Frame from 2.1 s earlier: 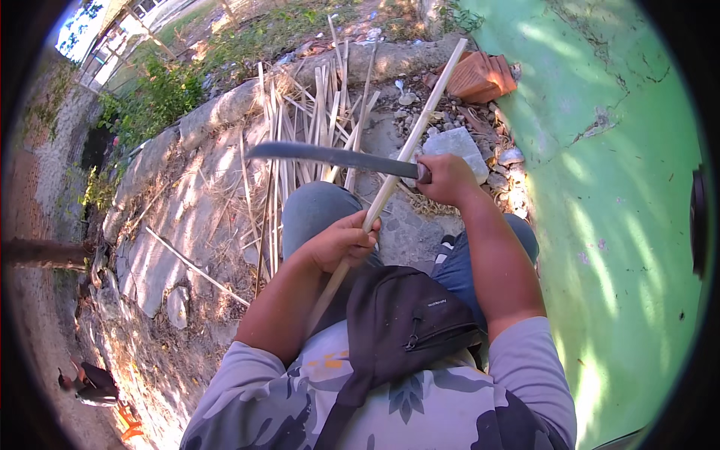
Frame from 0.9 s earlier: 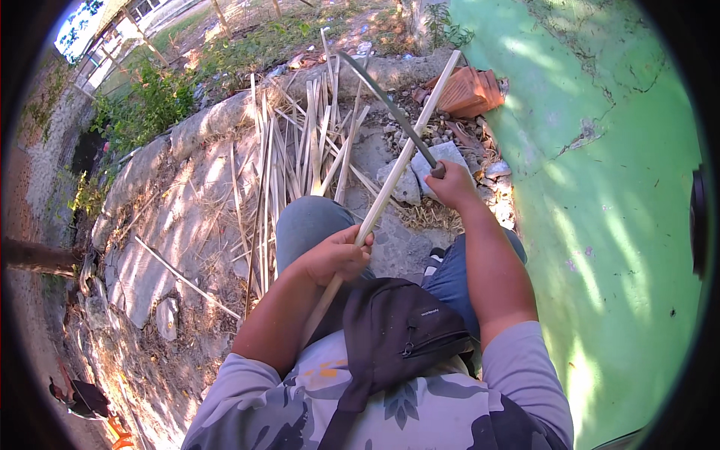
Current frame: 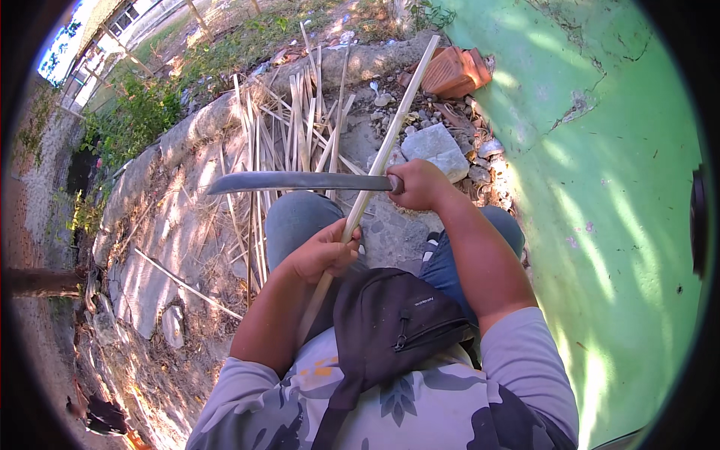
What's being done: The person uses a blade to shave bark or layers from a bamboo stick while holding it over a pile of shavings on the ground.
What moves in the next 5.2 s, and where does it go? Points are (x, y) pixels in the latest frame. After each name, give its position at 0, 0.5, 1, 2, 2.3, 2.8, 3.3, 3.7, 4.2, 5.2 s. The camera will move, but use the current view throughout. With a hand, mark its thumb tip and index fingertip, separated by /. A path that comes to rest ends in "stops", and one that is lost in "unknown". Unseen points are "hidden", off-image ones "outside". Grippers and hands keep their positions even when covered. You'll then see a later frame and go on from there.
machete: (326, 181) (326, 173) (326, 179) (350, 128) (375, 110) (337, 152) (351, 138) (357, 128) (386, 100) (386, 94)
left hand: (351, 253)/(356, 234) (345, 254)/(350, 232) (348, 254)/(355, 233) (356, 254)/(358, 235) (356, 261)/(362, 239) (355, 255)/(358, 237) (355, 256)/(358, 238) (353, 253)/(357, 235) (354, 254)/(358, 237) (352, 227)/(364, 233)
right hand: (392, 194)/(393, 186) (391, 188)/(393, 180) (393, 187)/(396, 178) (400, 173)/(403, 168) (411, 159)/(417, 155) (399, 175)/(401, 164) (409, 168)/(412, 160) (408, 167)/(415, 163) (417, 157)/(426, 154) (419, 149)/(426, 143)

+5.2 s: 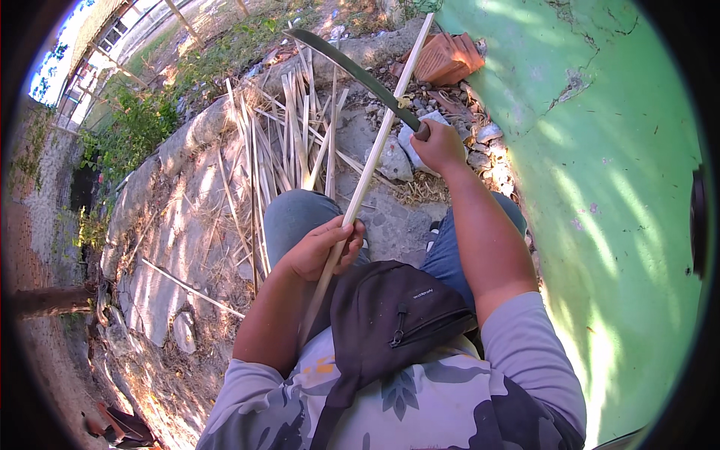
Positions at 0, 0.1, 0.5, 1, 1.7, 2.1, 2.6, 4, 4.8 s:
machete: (375, 87) (372, 85) (327, 161) (320, 164) (324, 167) (343, 119) (357, 110) (347, 117) (331, 172)
long bamboo strip: (364, 179) (362, 182) (356, 183) (349, 180) (350, 183) (353, 180) (357, 188) (357, 181) (360, 192)
left hand: (348, 223)/(361, 229) (349, 221)/(364, 223) (355, 213)/(357, 218) (352, 207)/(349, 208) (349, 216)/(347, 209) (353, 219)/(352, 209) (354, 224)/(354, 214) (350, 225)/(351, 214) (343, 243)/(348, 235)
right hand: (412, 138)/(419, 132) (412, 139)/(418, 132) (395, 164)/(396, 155) (389, 171)/(390, 164) (391, 166)/(394, 160) (400, 159)/(403, 156) (406, 155)/(412, 152) (402, 156)/(405, 150) (401, 168)/(403, 163)

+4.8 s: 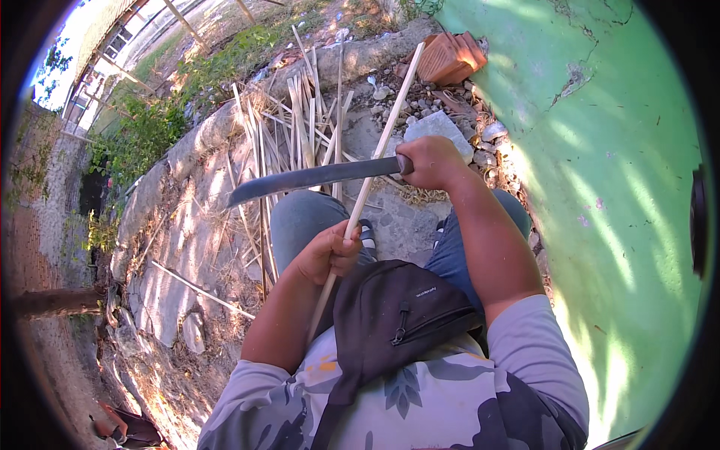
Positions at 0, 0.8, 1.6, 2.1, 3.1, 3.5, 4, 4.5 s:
machete: (336, 172) (348, 135) (339, 146) (335, 166) (337, 152) (359, 121) (376, 103) (419, 79)
long bamboo strip: (364, 191) (370, 199) (365, 199) (369, 197) (363, 194) (365, 197) (368, 199) (378, 204)
left hand: (348, 241)/(353, 233) (362, 240)/(364, 231) (359, 241)/(358, 231) (361, 244)/(363, 233) (356, 239)/(357, 228) (361, 243)/(359, 232) (362, 250)/(363, 235) (364, 258)/(369, 242)
right hand: (405, 167)/(408, 162) (408, 170)/(411, 170) (403, 170)/(403, 167) (400, 177)/(405, 170) (399, 169)/(402, 164) (410, 161)/(411, 158) (415, 154)/(420, 153) (432, 134)/(436, 130)

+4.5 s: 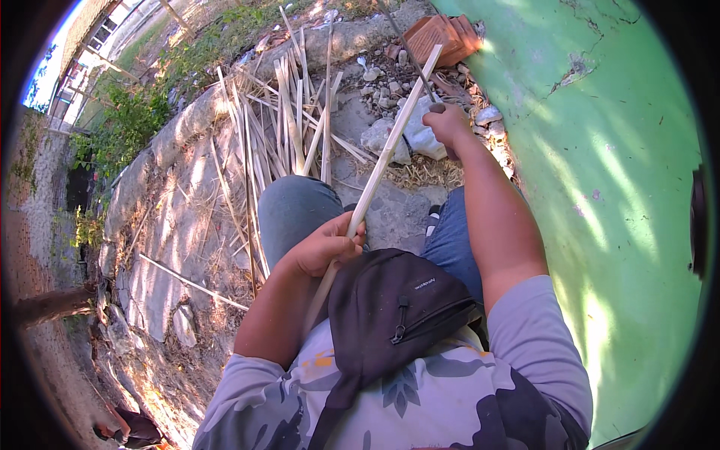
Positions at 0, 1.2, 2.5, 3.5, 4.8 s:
machete: (413, 58) (429, 30) (330, 129) (320, 140) (334, 125)
long bamboo strip: (370, 190) (395, 186) (355, 170) (355, 176) (359, 180)
left hand: (357, 248)/(360, 230) (379, 246)/(382, 235) (342, 189)/(354, 201) (354, 198)/(354, 199) (351, 200)/(356, 204)
right hand: (425, 116)/(429, 112) (426, 110)/(423, 111) (393, 160)/(403, 151) (387, 162)/(391, 152) (395, 154)/(398, 150)

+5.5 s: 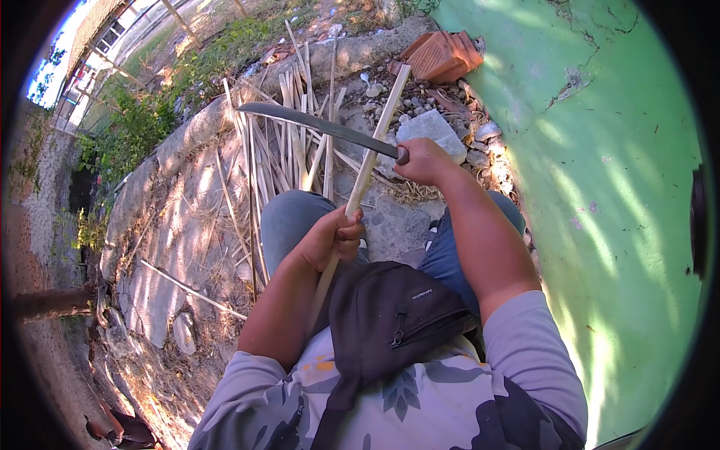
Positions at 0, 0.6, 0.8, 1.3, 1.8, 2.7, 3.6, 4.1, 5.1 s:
machete: (342, 132) (341, 132) (329, 155) (339, 131) (352, 123) (363, 101) (325, 184) (322, 184) (318, 179)
right hand: (397, 162)/(401, 158) (401, 162)/(403, 157) (394, 173)/(400, 166) (398, 165)/(403, 161) (402, 163)/(410, 157) (404, 148)/(412, 143) (393, 178)/(396, 171) (394, 178)/(397, 177) (387, 182)/(389, 176)

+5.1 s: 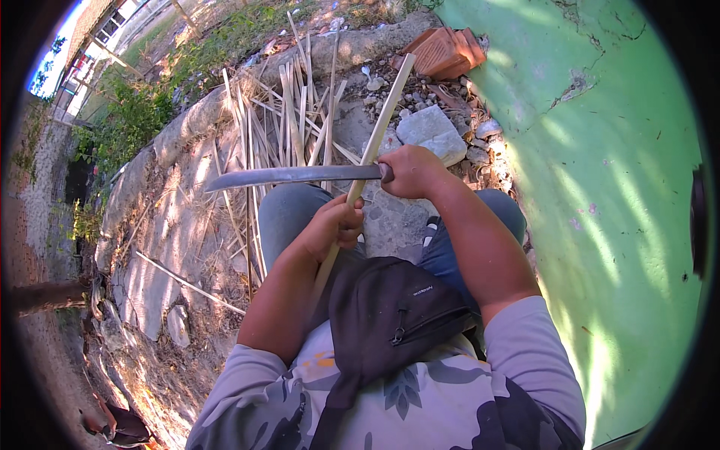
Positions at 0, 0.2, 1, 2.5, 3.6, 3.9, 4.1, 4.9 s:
machete: (318, 173) (335, 148) (330, 142) (369, 97) (345, 130) (352, 108) (334, 151) (356, 99)
long bamboo strip: (357, 188) (358, 191) (358, 186) (366, 190) (367, 187) (364, 184) (364, 185) (341, 192)
left hand: (356, 214)/(358, 206) (360, 215)/(361, 206) (356, 217)/(357, 206) (360, 229)/(362, 214) (357, 231)/(359, 217) (355, 229)/(357, 215) (356, 230)/(356, 217) (330, 261)/(325, 247)
right hand: (388, 179)/(390, 173) (396, 171)/(398, 169) (394, 168)/(397, 165) (411, 150)/(415, 147) (409, 158)/(410, 152) (407, 156)/(410, 148) (404, 166)/(408, 156) (413, 146)/(416, 139)

